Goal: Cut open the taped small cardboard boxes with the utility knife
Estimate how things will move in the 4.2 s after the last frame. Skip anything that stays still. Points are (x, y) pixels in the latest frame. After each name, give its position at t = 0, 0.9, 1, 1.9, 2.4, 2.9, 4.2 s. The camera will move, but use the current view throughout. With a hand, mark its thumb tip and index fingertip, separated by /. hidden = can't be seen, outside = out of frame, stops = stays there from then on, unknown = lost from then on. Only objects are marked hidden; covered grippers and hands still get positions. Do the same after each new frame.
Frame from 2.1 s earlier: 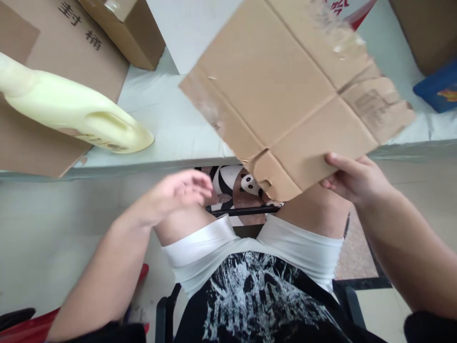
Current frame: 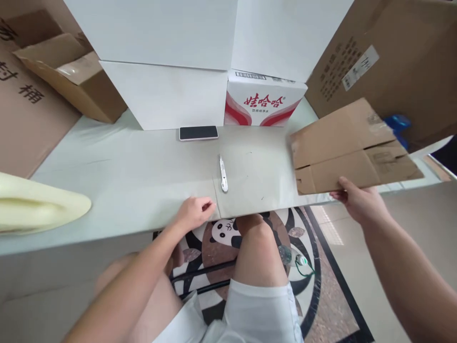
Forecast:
flattened brown cardboard box: (348, 151) (304, 122) stops
small taped cardboard box: (75, 78) (75, 78) (75, 78) (70, 89) (101, 143) (183, 191) (183, 184)
left hand: (214, 205)/(204, 215) (201, 197)/(192, 208) (191, 192)/(183, 205) (138, 178)/(129, 191) (90, 202)/(100, 216) (120, 140)/(129, 138) (146, 167)/(126, 149)
right hand: (334, 180)/(340, 180) (288, 154)/(289, 150) (261, 152)/(261, 148) (66, 109)/(64, 103) (150, 157)/(140, 163) (231, 224)/(223, 236) (222, 211)/(222, 193)

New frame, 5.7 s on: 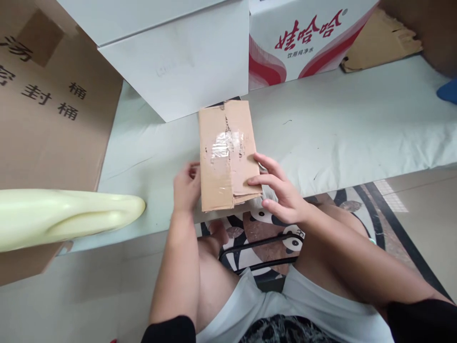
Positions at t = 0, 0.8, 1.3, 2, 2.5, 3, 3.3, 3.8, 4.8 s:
small taped cardboard box: (228, 155) (220, 162) (217, 168) (210, 166) (211, 166) (211, 168) (211, 166) stops
white utility knife: hidden (260, 156) (298, 142) (231, 170) (234, 173) (231, 174) (232, 174) (234, 178) (268, 164)
left hand: (202, 165)/(199, 164) (199, 181)/(213, 162) (211, 189)/(220, 171) (210, 190)/(217, 168) (212, 190)/(217, 169) (212, 190)/(218, 168) (212, 190)/(218, 169) stops
right hand: (260, 204)/(246, 186) (263, 161)/(262, 154) (291, 149)/(300, 139) (227, 169)/(228, 163) (227, 169)/(225, 164) (225, 167)/(225, 165) (226, 169)/(225, 167) (230, 170)/(229, 171) (277, 169)/(268, 162)

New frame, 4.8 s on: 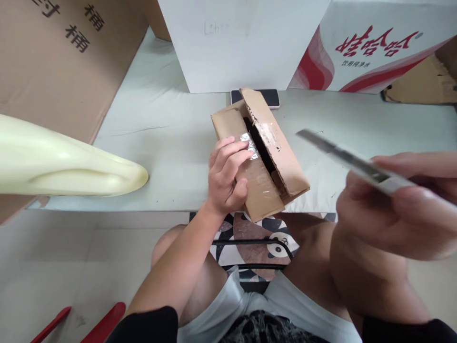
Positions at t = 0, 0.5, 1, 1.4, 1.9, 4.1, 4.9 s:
small taped cardboard box: (260, 154) (245, 138) (238, 134) (260, 133) (261, 121) (262, 127) outside
white utility knife: (364, 169) (306, 144) (313, 142) stops
left hand: (247, 180)/(256, 157) (213, 166)/(225, 140) (192, 142)/(216, 137) (212, 146)/(223, 152) (239, 154)/(218, 148) (163, 118)/(190, 116) (185, 136)/(189, 137)
right hand: (390, 178)/(358, 166) (298, 149)/(296, 136) (282, 162)/(271, 159) (286, 175)/(278, 145) (292, 157)/(302, 162) (316, 146)/(315, 152) outside

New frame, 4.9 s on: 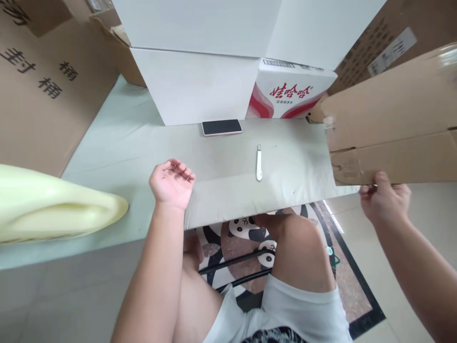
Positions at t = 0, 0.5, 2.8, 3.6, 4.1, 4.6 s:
small taped cardboard box: (396, 124) (361, 89) hidden (329, 110) stops
small cardboard box with torn patch: (125, 50) hidden hidden (91, 141) (238, 155) (282, 126)
left hand: (170, 162)/(172, 163) (184, 157)/(183, 160) (129, 188)/(138, 198) (144, 185)/(140, 185) unknown
right hand: (367, 168)/(378, 175) (342, 118)/(342, 115) unknown

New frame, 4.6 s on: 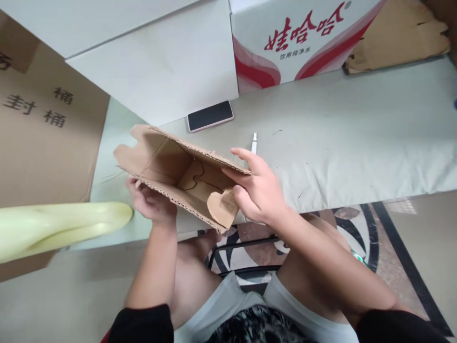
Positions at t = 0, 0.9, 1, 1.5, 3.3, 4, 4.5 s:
small cardboard box with torn patch: (184, 176) (213, 184) (215, 182) (201, 199) (205, 170) (190, 182) (187, 185)
white utility knife: (254, 146) (254, 146) (254, 146) (254, 146) (254, 146) (254, 156) (267, 166)
right hand: (231, 187)/(224, 188) (243, 195)/(232, 180) (243, 194)/(230, 177) (243, 200)/(221, 186) (228, 208)/(213, 173) (250, 171)/(251, 157) (259, 164)/(257, 148)

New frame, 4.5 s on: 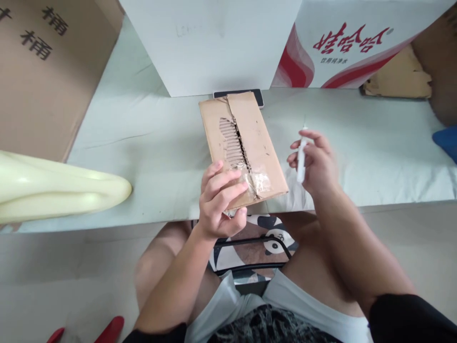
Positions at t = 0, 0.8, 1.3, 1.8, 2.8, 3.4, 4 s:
white utility knife: (302, 155) (341, 236) (336, 230) (339, 215) (348, 200) (353, 193) (353, 186)
left hand: (243, 205)/(249, 189) (248, 209)/(254, 191) (246, 209)/(252, 193) (247, 211)/(252, 194) (246, 212)/(251, 194) (246, 214)/(253, 197) (251, 214)/(248, 192)
right hand: (302, 149)/(299, 134) (266, 189)/(266, 188) (265, 190)/(264, 194) (268, 191)/(265, 194) (280, 196)/(277, 205) (282, 196)/(277, 204) (281, 193)/(278, 199)

